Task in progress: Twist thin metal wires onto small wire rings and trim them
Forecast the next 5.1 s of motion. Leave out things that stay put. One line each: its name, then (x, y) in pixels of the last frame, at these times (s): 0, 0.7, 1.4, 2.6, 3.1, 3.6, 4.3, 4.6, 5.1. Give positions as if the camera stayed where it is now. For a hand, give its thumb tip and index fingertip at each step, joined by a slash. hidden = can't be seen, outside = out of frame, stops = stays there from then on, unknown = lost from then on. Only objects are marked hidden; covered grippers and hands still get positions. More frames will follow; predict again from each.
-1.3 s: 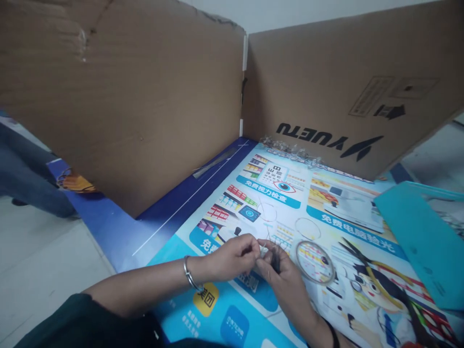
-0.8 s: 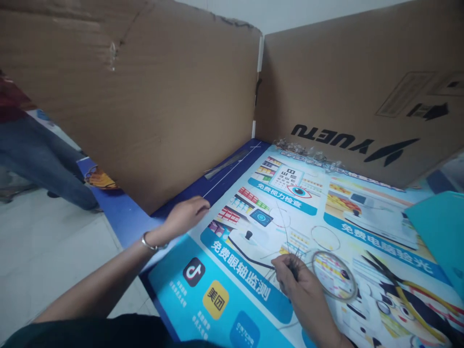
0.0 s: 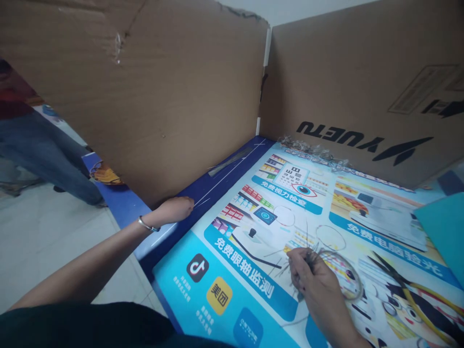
bundle of thin metal wires: (308, 260) (323, 261) (341, 262) (310, 257) (299, 252) (295, 265) (302, 261) (298, 263) (298, 264)
left hand: (190, 208)/(190, 213) (289, 252)/(289, 258) (269, 259)/(268, 257) (286, 243)/(285, 248) (283, 250)/(283, 254) (296, 282)/(298, 240) (308, 293)/(296, 235) (307, 289)/(316, 256) (293, 282)/(300, 238)

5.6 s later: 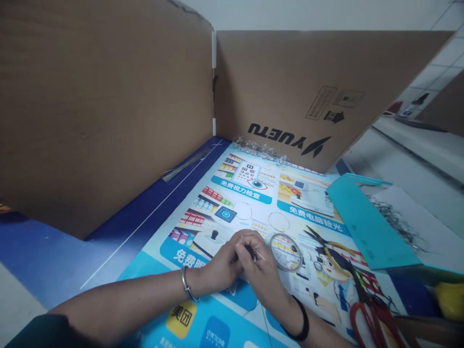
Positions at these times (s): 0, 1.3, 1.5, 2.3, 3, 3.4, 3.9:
bundle of thin metal wires: (251, 251) (243, 244) (232, 230) (221, 220) (221, 232) (229, 234) (239, 247)
single thin metal wire: hidden (319, 223) (334, 220) hidden hidden hidden hidden
right hand: (240, 243)/(240, 251) (328, 214)/(313, 223) (315, 215)/(304, 219) (254, 251)/(247, 234) (234, 200)/(230, 201) (234, 223)/(224, 220) (233, 250)/(226, 250)

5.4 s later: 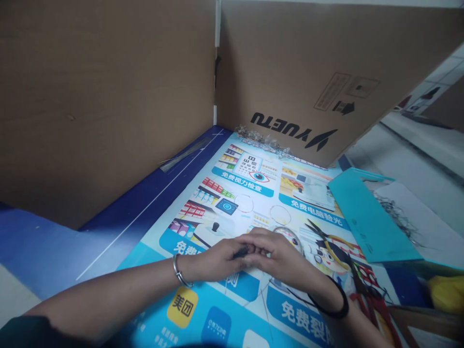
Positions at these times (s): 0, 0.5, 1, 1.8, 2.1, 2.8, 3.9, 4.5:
bundle of thin metal wires: (241, 251) (239, 256) (259, 249) (252, 251) (245, 236) (226, 216) (238, 244) (229, 226)
left hand: (254, 260)/(255, 264) (253, 269)/(261, 257) (237, 294)/(254, 228) (251, 260)/(263, 243) (252, 240)/(254, 253) (234, 218)/(241, 224) (248, 242)/(252, 249) (213, 204)/(216, 202)
right hand: (245, 259)/(232, 244) (244, 251)/(239, 255) (270, 238)/(267, 244) (257, 242)/(252, 247) (253, 237)/(248, 225) (250, 249)/(249, 256) (238, 241)/(230, 236) (235, 219)/(231, 219)

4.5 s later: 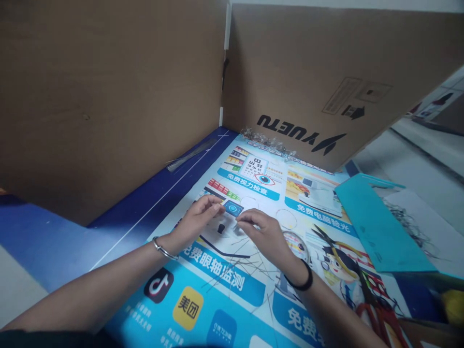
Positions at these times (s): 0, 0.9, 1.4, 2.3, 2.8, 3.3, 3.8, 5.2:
bundle of thin metal wires: (236, 228) (234, 226) (236, 225) (235, 224) (233, 222) (239, 229) (241, 239) (256, 251)
left hand: (221, 205)/(222, 204) (233, 228)/(231, 238) (234, 230)/(230, 241) (234, 233)/(232, 240) (231, 227)/(230, 236) (241, 242)/(239, 248) (248, 256)/(251, 263) (242, 232)/(254, 258)
right hand: (242, 221)/(238, 222) (235, 223)/(232, 215) (234, 227)/(231, 222) (240, 232)/(237, 206) (238, 230)/(236, 212) (241, 232)/(235, 219) (254, 220)/(240, 221) (268, 230)/(266, 239)

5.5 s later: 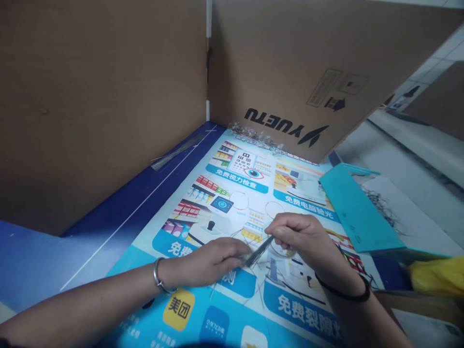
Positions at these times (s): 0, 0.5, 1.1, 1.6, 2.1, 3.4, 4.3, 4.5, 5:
bundle of thin metal wires: (259, 252) (224, 220) (224, 217) (222, 222) (226, 222) (223, 218) (220, 225) (221, 225) (222, 219)
left hand: (243, 260)/(256, 256) (228, 224)/(234, 216) (228, 223)/(232, 226) (225, 223)/(231, 220) (225, 223)/(232, 218) (227, 225)/(226, 232) (223, 226)/(222, 234) (222, 227)/(223, 234) (226, 225)/(228, 233)
right hand: (270, 227)/(269, 236) (225, 212)/(224, 220) (233, 201)/(221, 208) (222, 216)/(219, 220) (228, 213)/(228, 217) (223, 220)/(219, 212) (223, 224)/(217, 220) (223, 224)/(218, 221) (228, 218)/(226, 215)

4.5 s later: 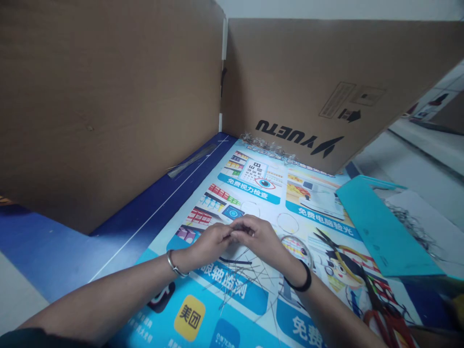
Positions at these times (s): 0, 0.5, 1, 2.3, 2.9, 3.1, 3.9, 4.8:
bundle of thin metal wires: (232, 234) (234, 228) (235, 228) (234, 226) (232, 223) (230, 222) (230, 225) (233, 227)
left hand: (233, 236)/(234, 244) (237, 235)/(239, 243) (241, 239)/(244, 251) (240, 235)/(241, 251) (240, 232)/(243, 242) (239, 228)/(241, 237) (238, 229)/(238, 239) (238, 232)/(242, 240)
right hand: (235, 233)/(229, 230) (239, 228)/(238, 224) (243, 221)/(240, 224) (241, 226)/(240, 225) (242, 222)/(244, 227) (243, 222)/(245, 226) (238, 226)/(240, 229) (258, 264)/(254, 260)

